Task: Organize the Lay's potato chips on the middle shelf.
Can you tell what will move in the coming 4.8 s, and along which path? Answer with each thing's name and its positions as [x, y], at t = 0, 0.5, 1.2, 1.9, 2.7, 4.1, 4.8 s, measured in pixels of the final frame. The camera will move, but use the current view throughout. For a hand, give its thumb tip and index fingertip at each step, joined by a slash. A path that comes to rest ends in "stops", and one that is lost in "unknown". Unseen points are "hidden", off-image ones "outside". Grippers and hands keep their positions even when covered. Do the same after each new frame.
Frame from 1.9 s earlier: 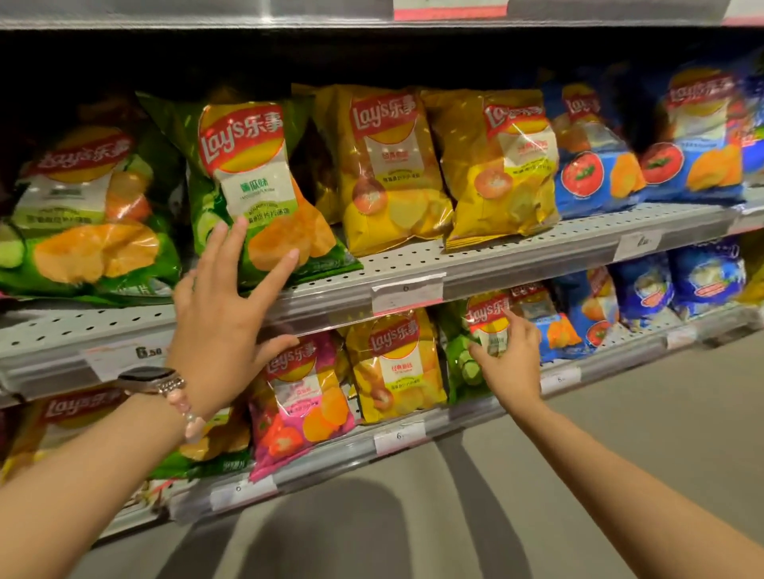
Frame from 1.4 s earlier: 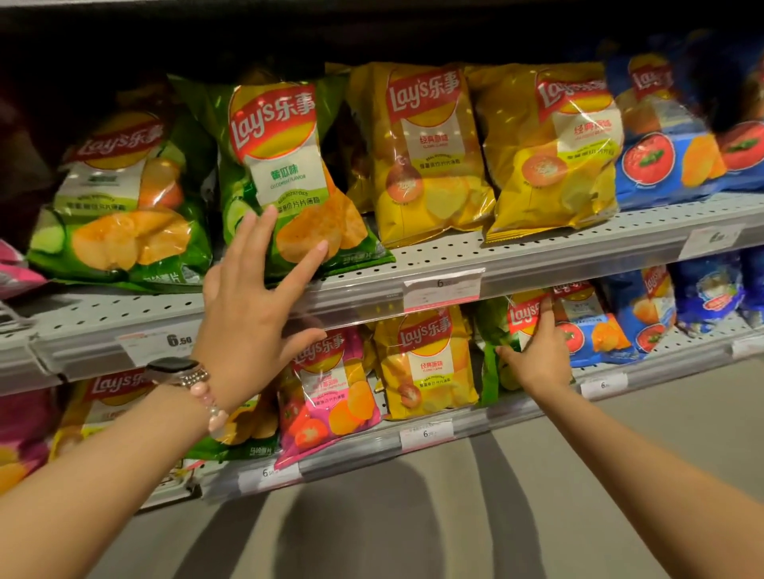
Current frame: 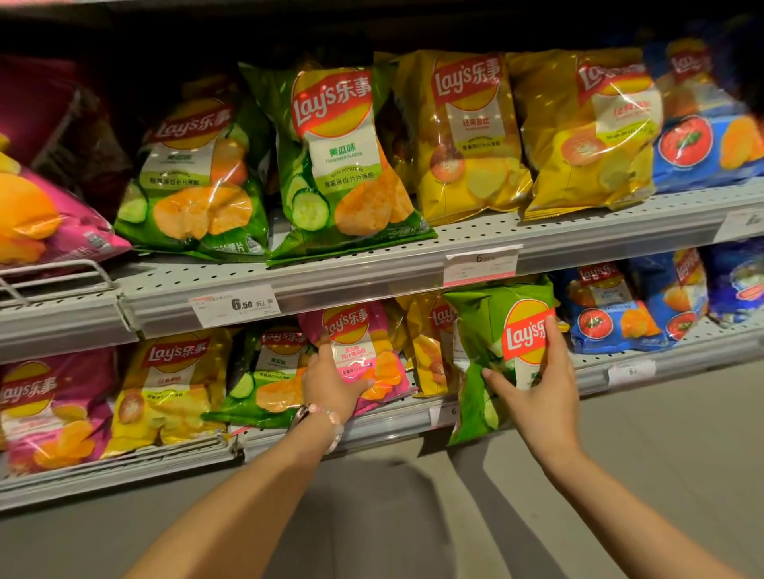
green Lay's cucumber chip bag: [503, 356] [420, 365] [354, 360] [363, 350] [358, 356] hidden [347, 363]
pink Lay's tomato chip bag: [356, 356] [271, 379] [197, 389] [288, 388] [497, 362] [300, 392] [148, 395]
yellow Lay's chip bag: [170, 392] [170, 392] [170, 392] [170, 392] [170, 392] [131, 391] outside
left hand: [374, 380]/[336, 347] [294, 419]/[238, 345] [223, 434]/[163, 358] [306, 444]/[253, 361] [362, 433]/[365, 344] [142, 402]/[97, 374] outside
right hand: [483, 370]/[543, 315] [399, 372]/[458, 313] [320, 367]/[369, 326] [280, 389]/[322, 341] [500, 365]/[528, 329] [307, 390]/[334, 352] [151, 375]/[204, 344]

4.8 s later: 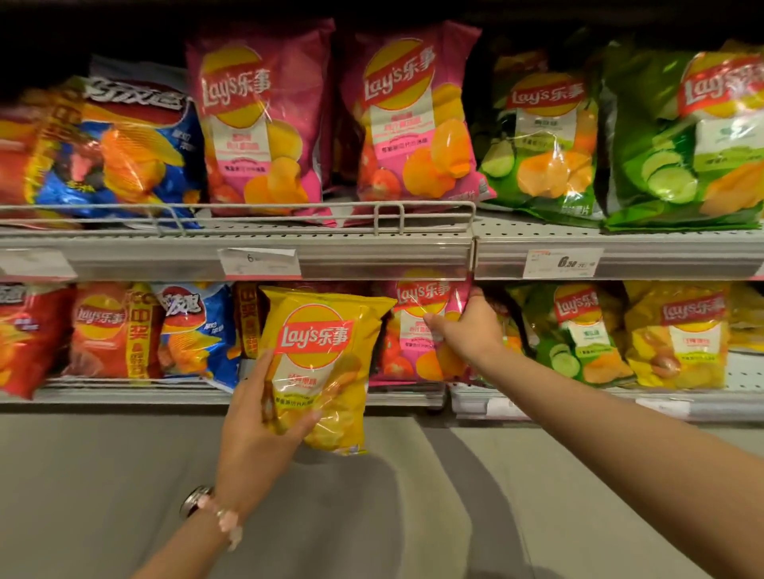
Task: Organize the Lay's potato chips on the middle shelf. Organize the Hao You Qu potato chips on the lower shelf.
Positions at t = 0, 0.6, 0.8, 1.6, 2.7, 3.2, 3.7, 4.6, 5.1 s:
pink Lay's tomato chip bag: [418, 332] [401, 328] [394, 331] hidden [406, 332] stops
yellow Lay's chip bag: [318, 368] [309, 386] [307, 382] [379, 358] [650, 353] outside outside outside hidden
left hand: [322, 416]/[275, 348] [310, 442]/[262, 370] [308, 439]/[261, 368] [389, 412]/[338, 342] [424, 290]/[457, 195] [590, 290]/[659, 212] [569, 269]/[661, 208] [577, 257]/[672, 210] [343, 316]/[354, 221]
right hand: [424, 315]/[457, 297] [394, 313]/[431, 297] [393, 323]/[420, 310] [392, 355]/[424, 314] [664, 364]/[713, 320] outside outside outside [663, 337]/[678, 306]

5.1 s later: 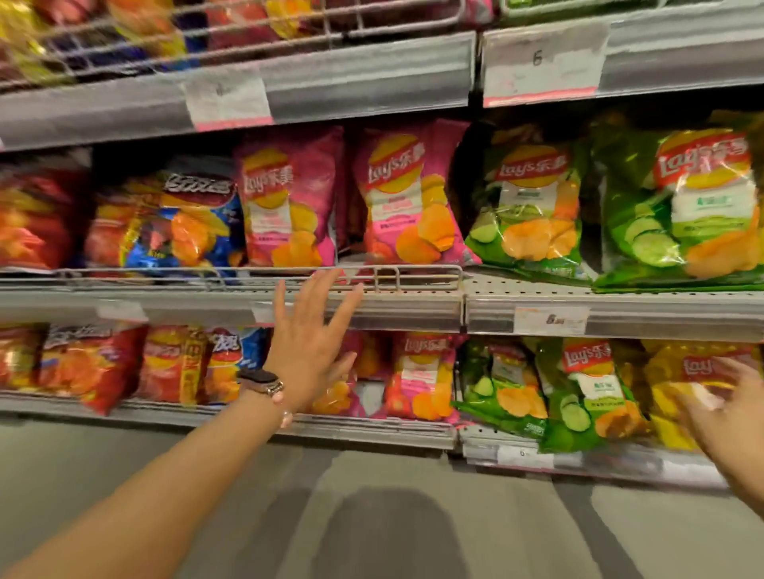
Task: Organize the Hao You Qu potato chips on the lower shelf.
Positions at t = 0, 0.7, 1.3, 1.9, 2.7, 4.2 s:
blue Hao You Qu chip bag: [234, 364] [234, 364] [229, 372] [237, 375] [239, 369] [84, 362]
red Hao You Qu chip bag: [105, 364] [105, 364] [105, 364] [105, 364] [105, 364] [11, 363]
left hand: [348, 362]/[354, 284] [205, 329]/[219, 266] [190, 311]/[202, 257] [190, 308]/[203, 256] [127, 371]/[130, 339] outside
right hand: [670, 396]/[685, 364] [351, 382]/[367, 340] [225, 372]/[268, 347] [215, 371]/[274, 338] [226, 370]/[269, 344] [78, 357]/[128, 343]

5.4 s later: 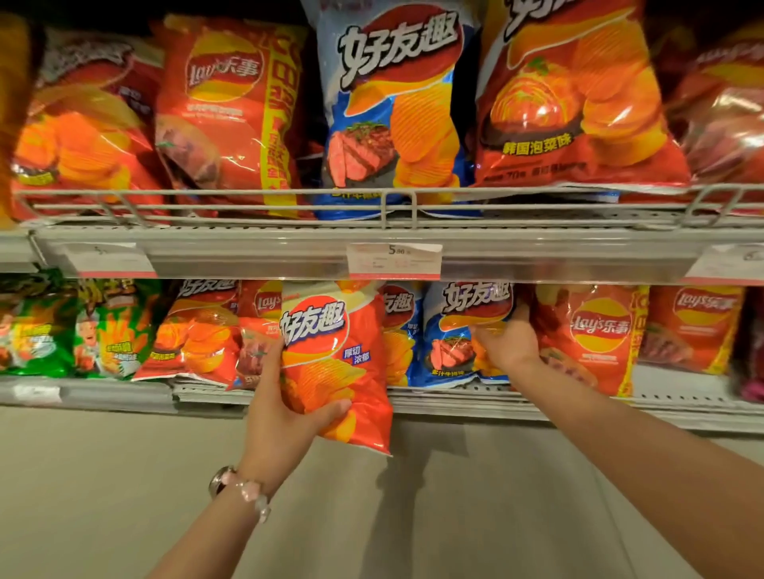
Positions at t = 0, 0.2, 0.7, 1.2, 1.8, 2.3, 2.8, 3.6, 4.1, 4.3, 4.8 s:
red Hao You Qu chip bag: [335, 364] [346, 364] [373, 359] [388, 359] [399, 356] [343, 341] [289, 327] stops
red Lay's bag with yellow stripe: [259, 332] [259, 332] [259, 332] [286, 330] [280, 327] [211, 345] [144, 373] [297, 381] [447, 376] [533, 370] [732, 349]
left hand: [351, 409]/[290, 333] [368, 405]/[301, 331] [388, 404]/[317, 328] [300, 343]/[236, 302] [298, 348]/[245, 304] [224, 382]/[164, 307] [154, 440]/[86, 356] [311, 449]/[253, 357] [475, 462]/[399, 338] [540, 446]/[479, 333] [643, 290]/[727, 209]
right hand: [471, 326]/[507, 306] [468, 321]/[513, 290] [347, 368]/[398, 322] [384, 358]/[407, 323] [394, 354]/[420, 315] [336, 331]/[379, 309] [286, 304]/[332, 296] [270, 388]/[343, 329] [429, 375]/[483, 320] [513, 364]/[560, 313] [714, 344]/outside

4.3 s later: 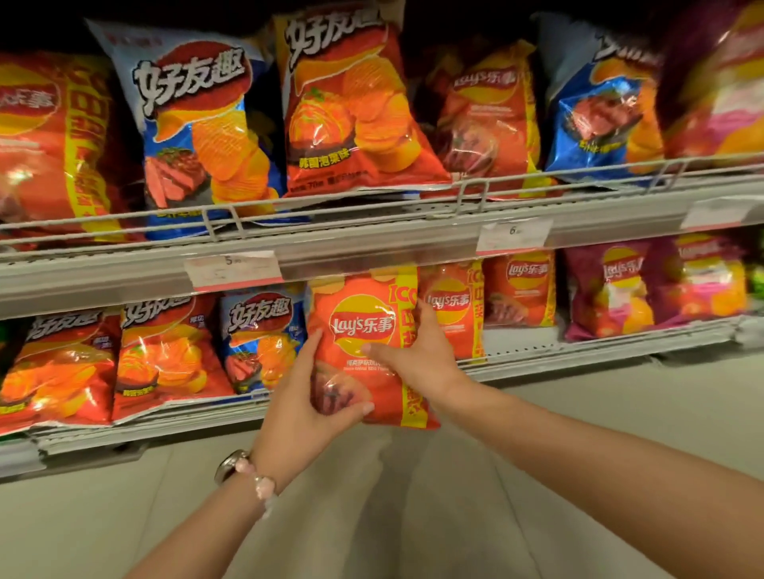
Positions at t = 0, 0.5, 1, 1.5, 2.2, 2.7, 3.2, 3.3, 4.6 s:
red Lay's bag with yellow stripe: [370, 347] [518, 305] [548, 292] [538, 299] [535, 311] stops
blue Hao You Qu chip bag: [603, 105] [603, 105] [603, 105] [603, 105] [603, 105] [603, 105] [605, 104] [599, 108] [532, 70]
red Hao You Qu chip bag: [352, 101] [352, 101] [352, 101] [352, 101] [352, 101] [352, 101] [352, 101] [352, 101] [358, 121]
left hand: [376, 409]/[326, 324] [443, 267]/[474, 199] [456, 253]/[502, 173] [458, 244]/[502, 174] [470, 264]/[504, 189] [497, 250]/[528, 161] [493, 240]/[527, 163] [492, 238]/[526, 163] [414, 154]/[316, 50]
right hand: [360, 346]/[402, 296] [515, 302]/[553, 258] [545, 294]/[575, 260] [535, 300]/[557, 279] [562, 283]/[565, 264] [591, 202]/[594, 168] [578, 124]/[646, 57] [575, 139]/[635, 69] [513, 88]/outside

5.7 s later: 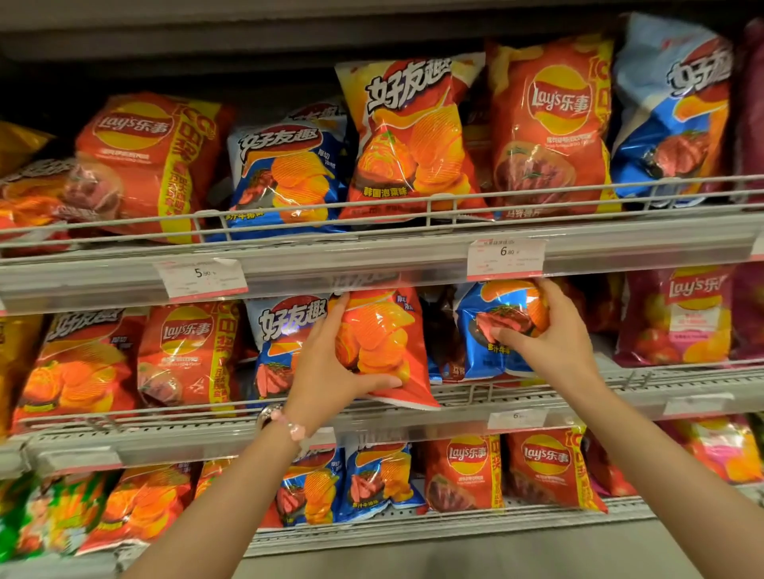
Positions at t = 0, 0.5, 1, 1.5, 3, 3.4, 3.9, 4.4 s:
blue Hao You Qu chip bag: [501, 328] [439, 336] [422, 328] stops
red Hao You Qu chip bag: [380, 344] [349, 373] [335, 392] [332, 382] [270, 380] [217, 379] [188, 348] [190, 347]
red Lay's bag with yellow stripe: [189, 356] [189, 356] [189, 356] [189, 356] [172, 349] [56, 401] [33, 436] [77, 428]
left hand: [406, 385]/[351, 287] [369, 445]/[322, 330] [350, 475]/[307, 357] [362, 460]/[298, 354] [171, 349]/[125, 321] [38, 425]/outside outside [36, 473]/outside
right hand: [487, 330]/[520, 280] [419, 345]/[454, 286] [387, 351]/[420, 296] [329, 416]/[385, 332] [265, 406]/[319, 336] [213, 393]/[269, 330] [183, 341]/[239, 304] [176, 352]/[234, 310]

